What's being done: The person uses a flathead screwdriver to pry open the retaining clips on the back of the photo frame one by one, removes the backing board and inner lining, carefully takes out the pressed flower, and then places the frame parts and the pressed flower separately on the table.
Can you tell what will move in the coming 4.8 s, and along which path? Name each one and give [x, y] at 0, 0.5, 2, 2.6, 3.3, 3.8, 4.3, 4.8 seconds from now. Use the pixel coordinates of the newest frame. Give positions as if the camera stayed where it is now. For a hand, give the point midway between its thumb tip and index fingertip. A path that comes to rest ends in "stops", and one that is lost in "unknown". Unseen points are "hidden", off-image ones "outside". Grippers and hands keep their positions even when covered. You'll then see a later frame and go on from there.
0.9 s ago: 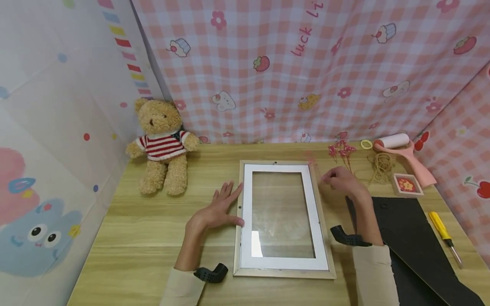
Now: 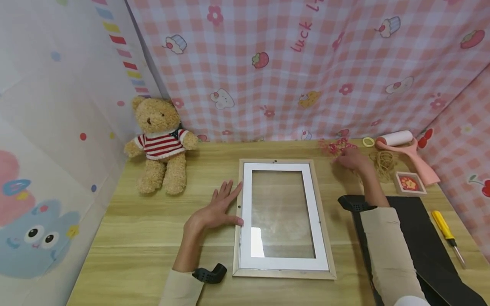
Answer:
white rectangular mat liner: [281, 215] [281, 215] [275, 221] [273, 221] [275, 219] [283, 219] [317, 229] [362, 239]
light wooden photo frame: [281, 216] [281, 216] [275, 222] stops
left hand: [242, 199] [242, 199] [238, 203] [235, 200] [236, 200] [244, 201] [274, 208] [330, 223]
right hand: [334, 162] [332, 155] [298, 195] [304, 193] [302, 195] [314, 196] [347, 210] [392, 224]

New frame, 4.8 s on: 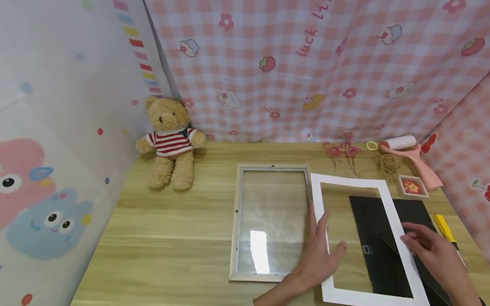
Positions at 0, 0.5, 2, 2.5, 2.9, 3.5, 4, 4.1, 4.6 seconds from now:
white rectangular mat liner: [363, 238] [376, 245] [371, 247] stops
left hand: [331, 221] [344, 229] [258, 188] [233, 187] [238, 192] [239, 188] [238, 193] stops
right hand: [393, 225] [404, 234] [344, 200] [310, 196] stops

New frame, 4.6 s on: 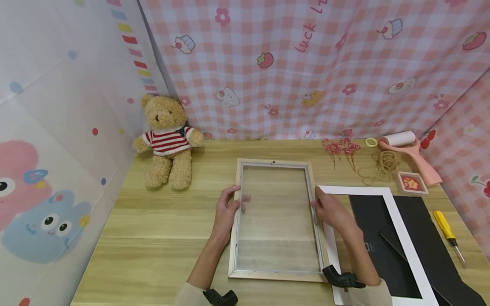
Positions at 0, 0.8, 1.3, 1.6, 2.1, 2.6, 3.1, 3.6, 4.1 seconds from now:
clear transparent pane: [276, 217] [276, 218] [276, 218] [275, 214] [275, 209] [262, 210] [216, 226] [185, 237] [179, 242]
left hand: [240, 191] [244, 193] [244, 194] [242, 193] [236, 183] [219, 183] [180, 201] [154, 210] [152, 219]
right hand: [308, 195] [309, 198] [309, 200] [310, 194] [308, 191] [294, 192] [250, 209] [219, 220] [211, 227]

